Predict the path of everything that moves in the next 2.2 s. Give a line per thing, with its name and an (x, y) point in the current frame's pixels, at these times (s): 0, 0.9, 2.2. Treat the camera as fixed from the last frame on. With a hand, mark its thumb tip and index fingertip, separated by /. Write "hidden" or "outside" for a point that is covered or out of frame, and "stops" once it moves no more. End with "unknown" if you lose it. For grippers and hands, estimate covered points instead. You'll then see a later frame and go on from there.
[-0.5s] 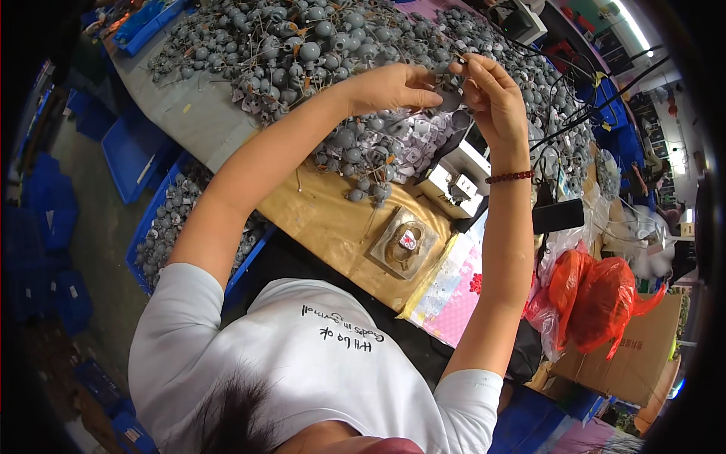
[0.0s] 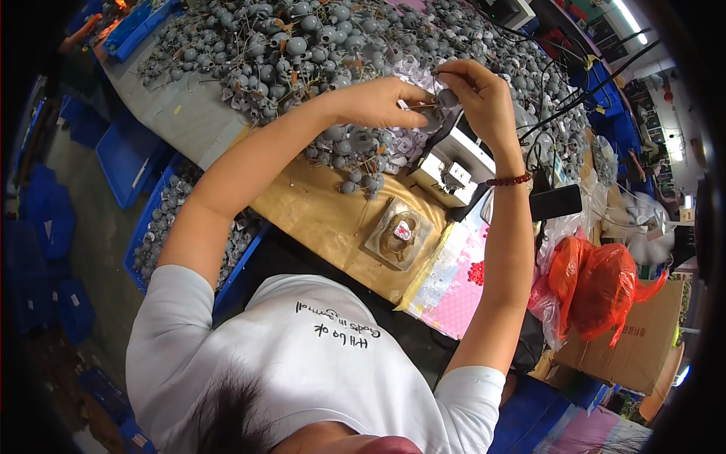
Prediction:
small white plastic part: hidden (425, 128) (404, 225)
left hand: (421, 123)/(434, 103) (408, 104)/(405, 100) (377, 251)/(388, 237)
right hand: (446, 76)/(442, 71) (428, 130)/(428, 128) (410, 245)/(404, 230)

